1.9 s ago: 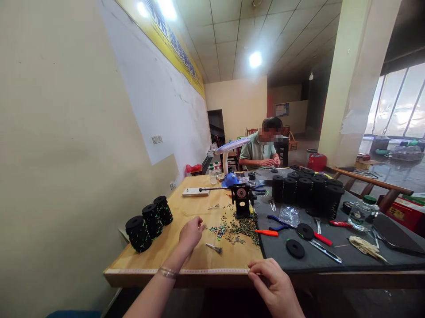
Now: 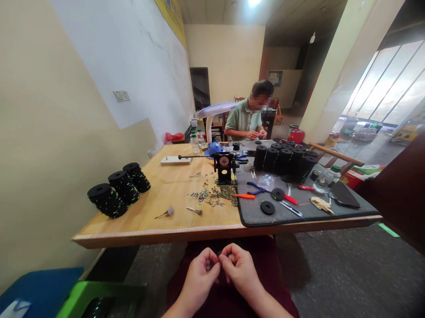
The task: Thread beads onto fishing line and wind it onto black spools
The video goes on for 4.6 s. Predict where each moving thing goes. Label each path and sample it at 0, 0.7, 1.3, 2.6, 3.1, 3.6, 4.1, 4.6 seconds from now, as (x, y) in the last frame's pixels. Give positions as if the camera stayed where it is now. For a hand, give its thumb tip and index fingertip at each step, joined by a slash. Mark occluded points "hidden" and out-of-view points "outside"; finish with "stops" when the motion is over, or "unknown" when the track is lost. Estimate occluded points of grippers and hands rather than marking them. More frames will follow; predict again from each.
bead threader with brownish tuft: (218, 255) (217, 254) (219, 270) (213, 270) (214, 264) (211, 260) hidden hidden
left hand: (225, 260)/(216, 267) (224, 259)/(215, 265) (221, 255)/(218, 260) (222, 254)/(219, 260) (225, 257)/(221, 262) (224, 259)/(221, 265) (219, 249)/(218, 250) (208, 241)/(206, 241)
right hand: (218, 254)/(222, 262) (218, 254)/(221, 262) (222, 250)/(227, 258) (220, 254)/(226, 261) (222, 251)/(227, 258) (224, 249)/(228, 258) (218, 263)/(225, 269) (229, 264)/(232, 268)

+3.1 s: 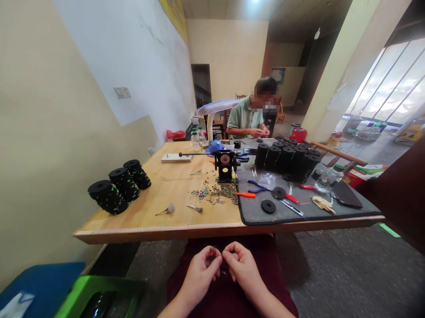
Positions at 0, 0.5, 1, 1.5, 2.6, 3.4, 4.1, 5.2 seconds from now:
bead threader with brownish tuft: (214, 262) (211, 258) hidden hidden (205, 254) hidden hidden (185, 201)
bead threader with dark tuft and silver stem: (197, 208) (197, 208) (197, 208) (197, 208) (197, 208) (197, 208) (200, 210) (219, 254)
left hand: (225, 255)/(221, 260) (224, 257)/(220, 262) (219, 247)/(218, 248) (208, 239)/(206, 239) (219, 250)/(216, 259) (188, 205)/(189, 202) (196, 209)/(202, 211) (226, 255)/(216, 261)
right hand: (222, 249)/(227, 256) (224, 247)/(228, 256) (218, 261)/(225, 267) (229, 262)/(232, 266) (223, 250)/(222, 237) (225, 245)/(230, 251) (228, 244)/(231, 250) (221, 249)/(224, 257)

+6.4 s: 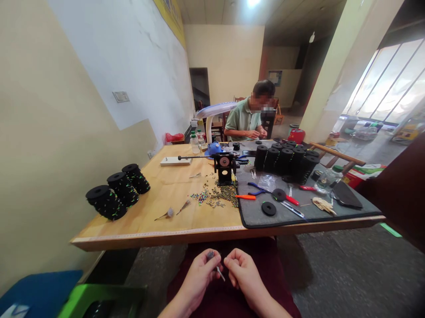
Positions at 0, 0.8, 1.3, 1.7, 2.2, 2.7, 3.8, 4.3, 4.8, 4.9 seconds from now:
bead threader with dark tuft and silver stem: (214, 262) (215, 262) (214, 263) (216, 264) (218, 265) (216, 264) (201, 251) (206, 259) (208, 253) (210, 254)
left hand: (222, 255)/(219, 260) (223, 256)/(220, 261) (222, 255)/(219, 260) (224, 256)/(222, 264) (229, 259)/(224, 266) (224, 263)/(222, 266) (210, 243)/(210, 243) (223, 254)/(223, 257) stops
right hand: (223, 255)/(229, 266) (222, 256)/(227, 266) (221, 257)/(228, 266) (222, 253)/(228, 263) (227, 248)/(230, 257) (226, 249)/(231, 258) (229, 267)/(232, 268) (226, 259)/(230, 264) (223, 259)/(221, 246) (223, 256)/(221, 245)

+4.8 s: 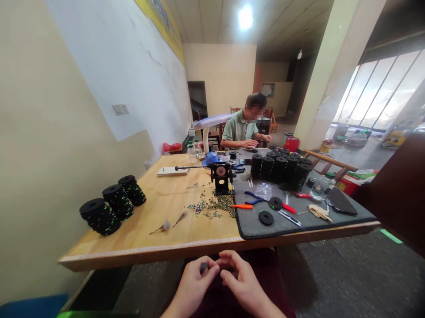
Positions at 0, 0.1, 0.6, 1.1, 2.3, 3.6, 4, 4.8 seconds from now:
bead threader with dark tuft and silver stem: (204, 267) (206, 268) (211, 262) hidden (199, 221) stops
left hand: (220, 265)/(217, 274) (219, 265)/(219, 274) (220, 262)/(221, 268) (206, 222)/(208, 219) (221, 265)/(216, 265) (219, 271)/(220, 268) (222, 270)/(221, 269) (197, 252)/(193, 257)
right hand: (220, 273)/(218, 259) (220, 269)/(218, 258) (218, 267)/(222, 271) (234, 253)/(237, 262) (221, 275)/(223, 283) (219, 268)/(224, 276) (222, 271)/(223, 279) (235, 261)/(232, 266)

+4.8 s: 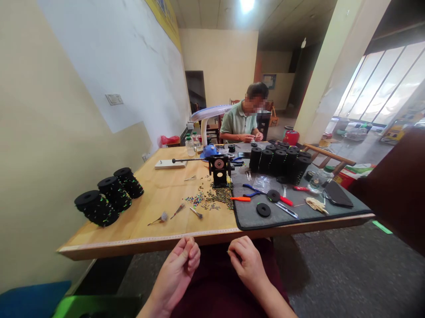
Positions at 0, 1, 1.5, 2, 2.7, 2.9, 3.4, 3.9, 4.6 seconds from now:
bead threader with dark tuft and silver stem: (197, 214) (197, 214) (198, 216) (207, 238) (215, 262) (215, 263) (212, 263) (208, 262) (209, 259)
left hand: (194, 243)/(191, 248) (213, 256)/(212, 266) (196, 222)/(202, 219) (209, 235)/(206, 238) (221, 260)/(214, 263) (222, 262)/(215, 265) (222, 258)/(218, 263) (218, 255)/(215, 261) (217, 256)/(216, 262)
right hand: (232, 251)/(229, 256) (212, 262)/(210, 265) (220, 252)/(225, 259) (225, 247)/(228, 256) (218, 251)/(223, 260) (218, 252)/(222, 260) (219, 252)/(224, 261) (217, 259)/(221, 270) (217, 259)/(222, 269)

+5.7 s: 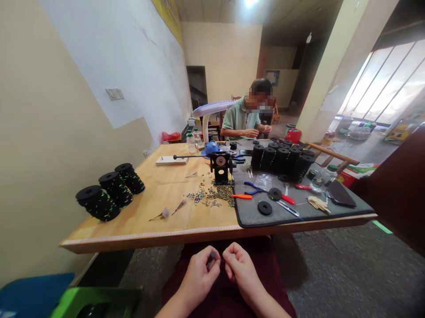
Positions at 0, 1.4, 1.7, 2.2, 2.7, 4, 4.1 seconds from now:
bead threader with brownish tuft: (180, 206) (180, 206) (180, 206) (180, 206) hidden (214, 255) (215, 256)
bead threader with dark tuft and silver stem: (212, 258) (203, 253) (203, 253) (200, 244) (196, 213) stops
left hand: (220, 261)/(220, 266) (220, 254)/(218, 261) (219, 251)/(217, 258) (211, 241)/(211, 247) (194, 206)/(192, 200) (222, 260)/(213, 265) (222, 262)/(213, 266)
right hand: (223, 249)/(227, 258) (223, 264)/(225, 267) (220, 257)/(220, 246) (217, 254)/(224, 260) (229, 247)/(232, 254) (218, 252)/(225, 260) (218, 252)/(223, 261)

